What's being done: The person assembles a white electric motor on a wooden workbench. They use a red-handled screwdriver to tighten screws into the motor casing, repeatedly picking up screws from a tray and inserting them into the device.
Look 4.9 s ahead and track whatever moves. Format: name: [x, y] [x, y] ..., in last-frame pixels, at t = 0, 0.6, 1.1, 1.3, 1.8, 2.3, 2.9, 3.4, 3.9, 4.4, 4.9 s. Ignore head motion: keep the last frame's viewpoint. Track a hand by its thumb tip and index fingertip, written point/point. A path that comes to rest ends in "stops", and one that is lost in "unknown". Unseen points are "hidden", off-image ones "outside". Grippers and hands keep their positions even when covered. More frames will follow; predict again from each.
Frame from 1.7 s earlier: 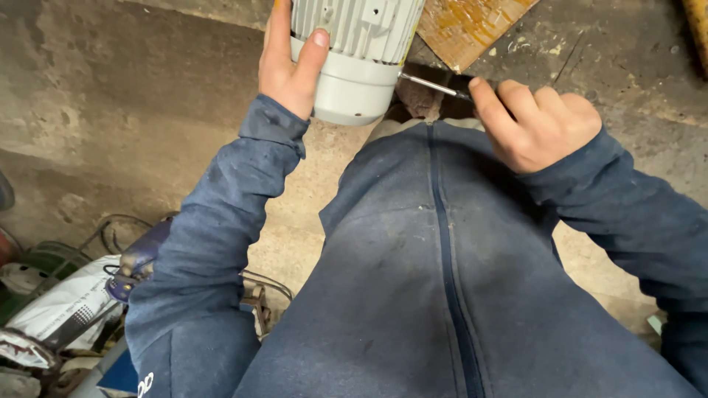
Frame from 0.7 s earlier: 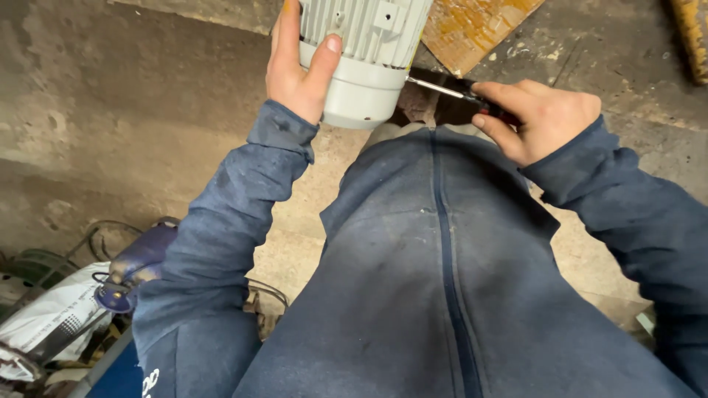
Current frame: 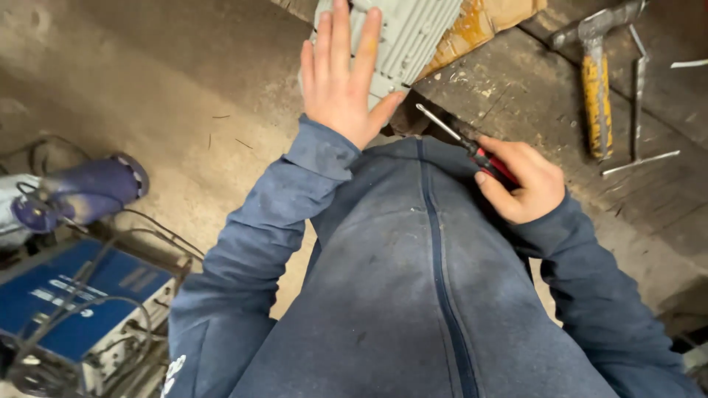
white electric motor: [400, 33] [392, 42] [378, 53] [382, 54] [382, 60] [379, 62] [384, 63] [368, 60] [368, 60] [382, 65] [381, 69]
red-handled screwdriver: [476, 151] [469, 140] [477, 136] [477, 138] [475, 137] [474, 139] [470, 148] [467, 152] [487, 178] [472, 183] [476, 181]
left hand: [396, 98]/[367, 18] [386, 113]/[363, 25] [391, 109]/[361, 20] [396, 106]/[365, 22] [397, 109]/[367, 23] [397, 112]/[364, 27] [393, 111]/[366, 35] [436, 148]/[457, 118] [462, 164]/[463, 157] [381, 159]/[413, 137] [381, 161]/[412, 140]
right hand: [481, 175]/[484, 140] [475, 157]/[475, 126] [484, 154]/[487, 125] [484, 155]/[486, 126] [483, 157]/[485, 131] [481, 158]/[483, 134] [475, 160]/[476, 138] [517, 155]/[490, 141] [499, 198]/[519, 172] [488, 209]/[496, 190] [481, 200]/[491, 174]

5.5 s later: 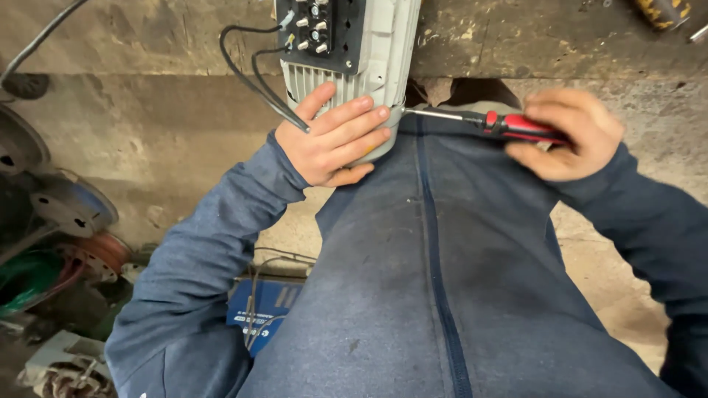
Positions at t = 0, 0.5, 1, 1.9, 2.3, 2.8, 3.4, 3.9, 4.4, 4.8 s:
white electric motor: [348, 53] [351, 64] [350, 63] [348, 62] [356, 68] [348, 71] [355, 70] [355, 68] [358, 60] [351, 51]
right hand: [522, 134]/[542, 94] [510, 152]/[508, 124] [519, 141]/[519, 106] [514, 140]/[507, 106] [510, 139]/[498, 120] [494, 152]/[491, 123] [519, 133]/[489, 118] [513, 122]/[476, 121] [501, 139]/[487, 123] [486, 131]/[482, 96]

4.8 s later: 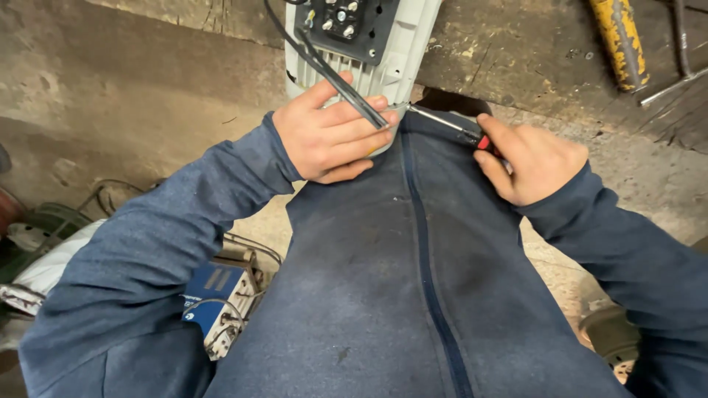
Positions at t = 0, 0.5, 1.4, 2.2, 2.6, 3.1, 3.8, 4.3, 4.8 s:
white electric motor: [356, 46] [359, 49] [358, 52] [368, 48] [362, 43] [355, 47] [352, 64] stops
red-handled screwdriver: [478, 138] [478, 131] [473, 134] [494, 132] [482, 138] [485, 137] [485, 141] [467, 150] [475, 147]
left hand: [368, 156]/[386, 131] [368, 158]/[388, 132] [366, 152]/[385, 127] [354, 137]/[323, 64] [337, 117]/[255, 34] [327, 110]/[285, 25] [331, 118]/[292, 33] stops
right hand: [480, 154]/[483, 120] [496, 141]/[473, 118] [490, 142]/[475, 126] [514, 160]/[519, 133] [501, 164]/[511, 134] [502, 164]/[515, 134] [495, 164]/[496, 144] [486, 164]/[479, 148] [490, 167]/[488, 144]

